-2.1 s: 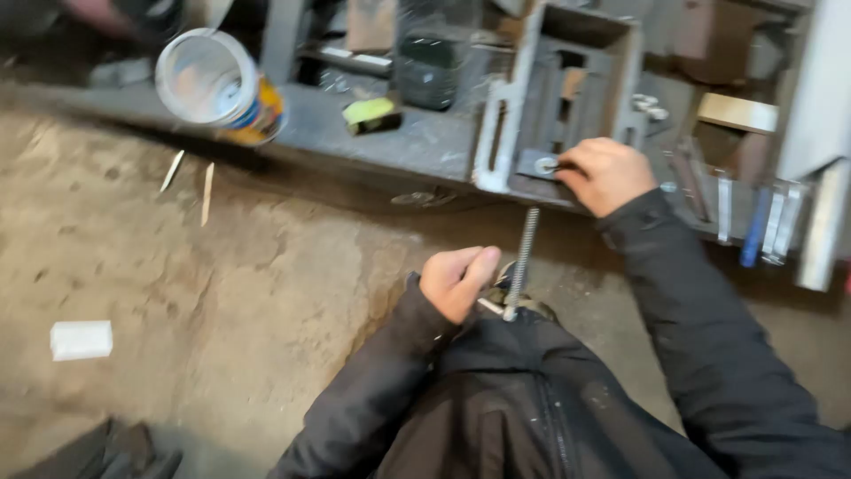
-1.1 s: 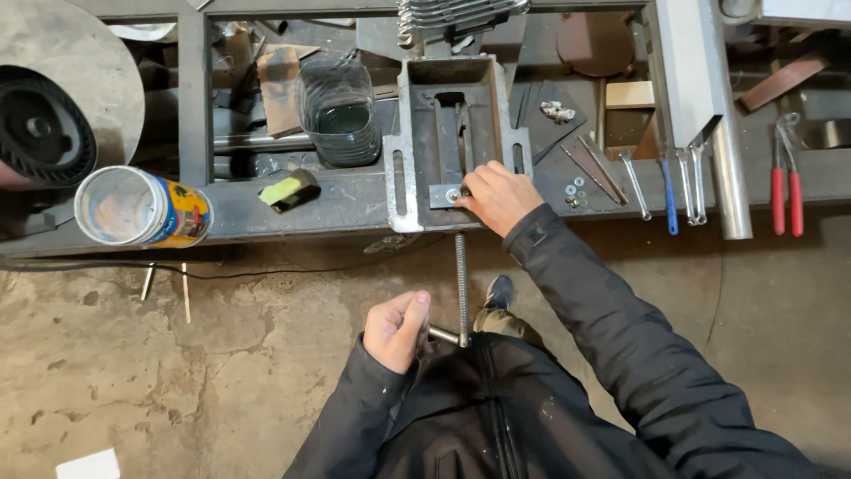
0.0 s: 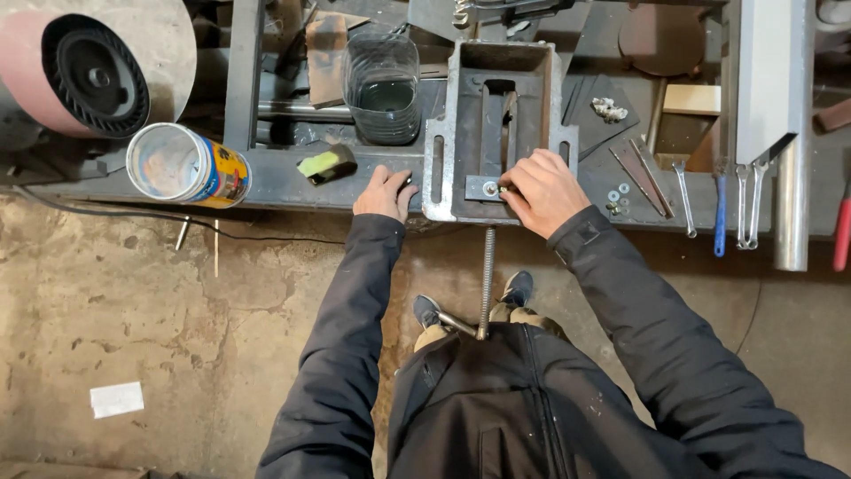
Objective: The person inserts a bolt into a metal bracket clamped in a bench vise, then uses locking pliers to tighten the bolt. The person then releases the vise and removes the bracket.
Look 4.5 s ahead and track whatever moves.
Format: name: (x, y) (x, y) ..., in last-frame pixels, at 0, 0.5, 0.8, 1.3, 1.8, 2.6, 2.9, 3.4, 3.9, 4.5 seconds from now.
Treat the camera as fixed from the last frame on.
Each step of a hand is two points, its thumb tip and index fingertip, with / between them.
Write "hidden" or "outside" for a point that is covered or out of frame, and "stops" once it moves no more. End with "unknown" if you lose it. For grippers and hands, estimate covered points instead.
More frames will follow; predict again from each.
small brass-coloured bolt: (504, 188) (597, 164) (667, 230) (647, 274) (648, 261) (599, 261) (575, 269) (523, 270) (492, 190) (472, 183)
small hex nut: (613, 209) (613, 209) (613, 209) (633, 232) (653, 255) (622, 263) (593, 273) (522, 277) (487, 192) (464, 187)
left hand: (415, 188)/(407, 175) (390, 209)/(384, 200) (583, 285)/(596, 256) (589, 236)/(591, 226) (639, 264)/(641, 251) (612, 268)/(606, 239) (595, 277)/(585, 257) (526, 271)/(522, 258) (472, 266)/(478, 262) (433, 281)/(440, 275)
right hand: (503, 193)/(506, 181) (604, 164)/(607, 156) (678, 240)/(683, 229) (647, 281)/(654, 271) (647, 268)/(653, 257) (619, 263)/(613, 257) (594, 264)/(596, 256) (518, 278)/(520, 270) (494, 189)/(495, 184) (478, 184)/(475, 179)

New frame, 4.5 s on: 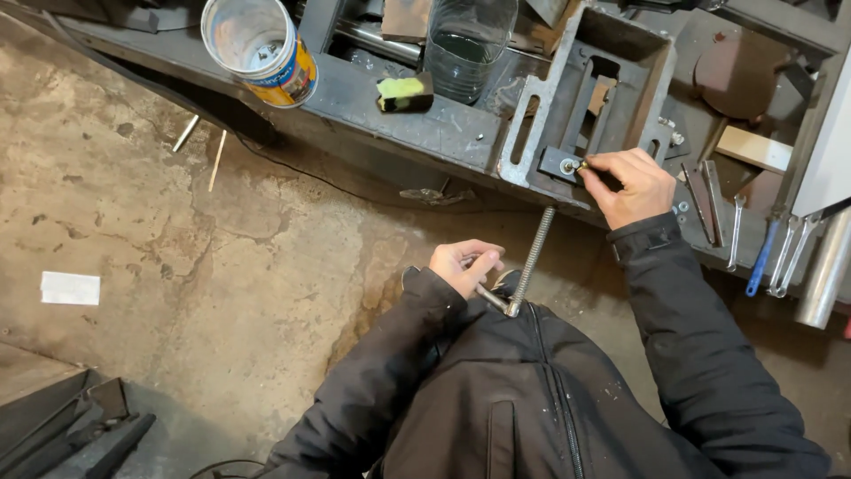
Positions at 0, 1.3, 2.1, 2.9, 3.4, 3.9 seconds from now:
right hand: (585, 168)/(588, 161) (589, 159)/(603, 154) (589, 156)/(599, 152) (586, 155)/(597, 149) (590, 157)/(603, 145) (587, 165)/(603, 158)

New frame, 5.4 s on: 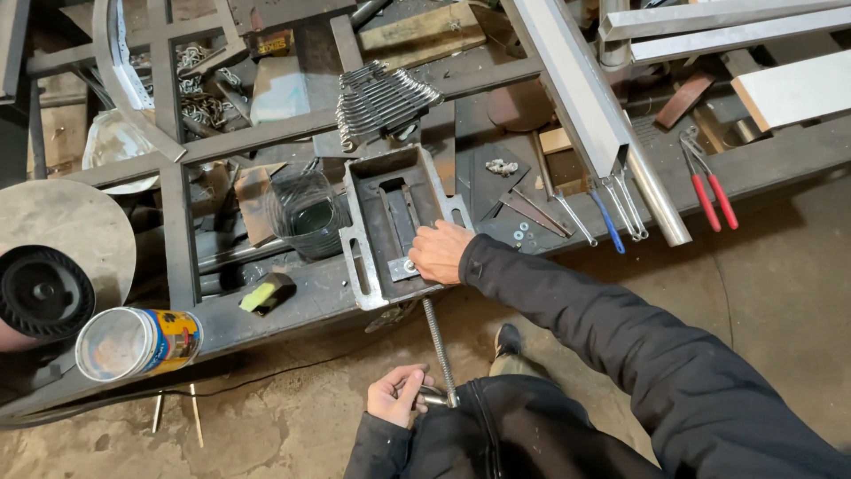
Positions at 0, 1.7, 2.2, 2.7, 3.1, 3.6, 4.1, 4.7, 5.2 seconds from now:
red-handled adjustable pliers: (703, 176) (703, 176) (673, 231) (644, 285) (471, 340) (452, 312) (446, 289) (431, 266) (427, 247)
left hand: (417, 376)/(423, 369) (423, 374)/(428, 370) (431, 354)/(433, 348) (525, 345)/(520, 335) (474, 331)/(481, 335) (456, 307)/(470, 310) (448, 288)/(476, 296) (445, 263)/(475, 264) (465, 252)/(493, 259)
right hand: (418, 263)/(427, 255) (459, 251)/(479, 249) unknown

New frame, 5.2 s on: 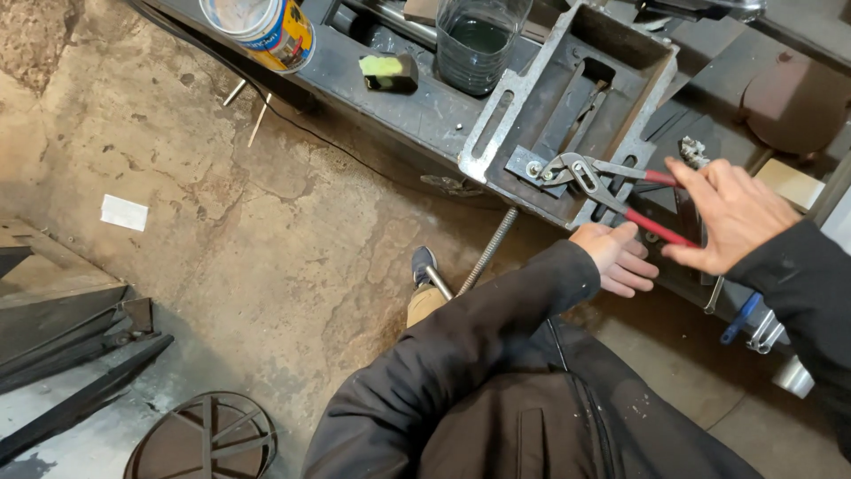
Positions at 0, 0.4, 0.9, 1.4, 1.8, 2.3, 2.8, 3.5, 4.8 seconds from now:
red-handled adjustable pliers: (625, 190) (630, 185) (634, 178) (638, 160) (639, 166) (631, 207) (598, 242) (649, 201) (625, 242)
small brass-coloured bolt: (548, 173) (550, 170) (558, 168) (556, 165) (555, 161) (561, 166) (569, 177) (570, 183) (577, 181)
left hand: (630, 225)/(644, 255) (621, 240)/(630, 265) (589, 260)/(603, 278) (589, 263)/(602, 278) (584, 264)/(599, 278) (571, 270)/(584, 283) (524, 272)/(536, 284) (546, 269)/(559, 282) (546, 278)/(558, 289)
right hand: (670, 245)/(681, 155) (665, 255)/(686, 145) (686, 238)/(692, 133) (701, 199)/(699, 99) (698, 206)/(711, 127) (656, 267)/(701, 206) (580, 311)/(650, 273) (687, 258)/(721, 172) (617, 304)/(681, 272)

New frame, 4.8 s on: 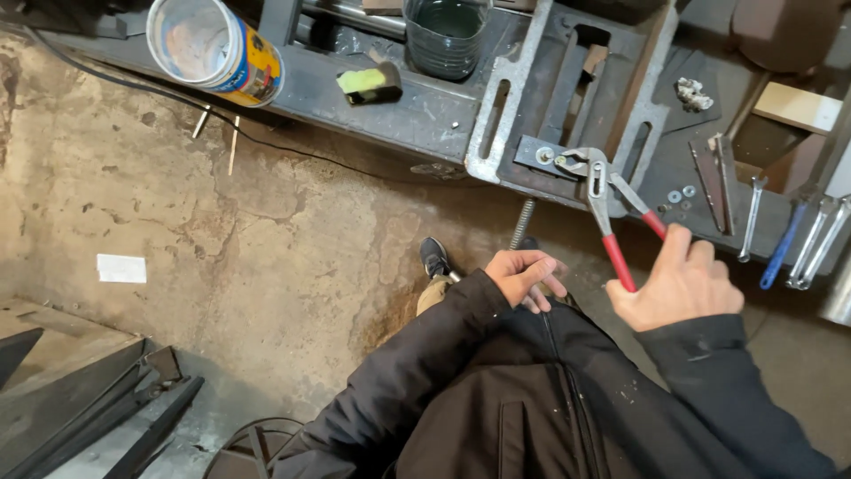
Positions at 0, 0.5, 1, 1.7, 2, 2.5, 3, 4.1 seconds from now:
red-handled adjustable pliers: (621, 216) (649, 168) (643, 135) (643, 182) (655, 158) (659, 171) (642, 198) (651, 151)
right hand: (623, 277)/(682, 235) (694, 215)/(731, 138) (704, 160)/(711, 85) (683, 223)/(726, 163) (701, 190)/(738, 133) (699, 207)/(734, 143) (665, 256)/(710, 204) (709, 173)/(737, 126)

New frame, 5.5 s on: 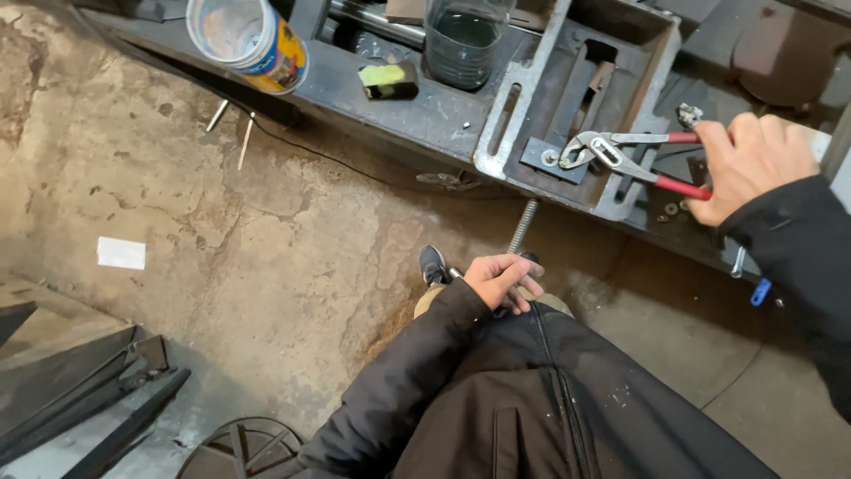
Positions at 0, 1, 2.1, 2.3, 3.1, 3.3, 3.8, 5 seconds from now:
red-handled adjustable pliers: (649, 157) (645, 183) (645, 169) (640, 159) (638, 155) (638, 156) (637, 155) (633, 150)
left hand: (523, 265)/(537, 272) (521, 265)/(537, 272) (523, 265)/(538, 270) (523, 266)/(538, 271) (526, 265)/(540, 271) (528, 264)/(542, 271) (528, 267)/(542, 272) (543, 283)/(553, 278)
right hand: (700, 183)/(717, 124) (674, 220)/(717, 176) (683, 197)/(712, 128) (694, 172)/(708, 130) (682, 170)/(699, 116) (682, 171)/(698, 118) (673, 171)/(700, 116) (674, 160)/(687, 105)

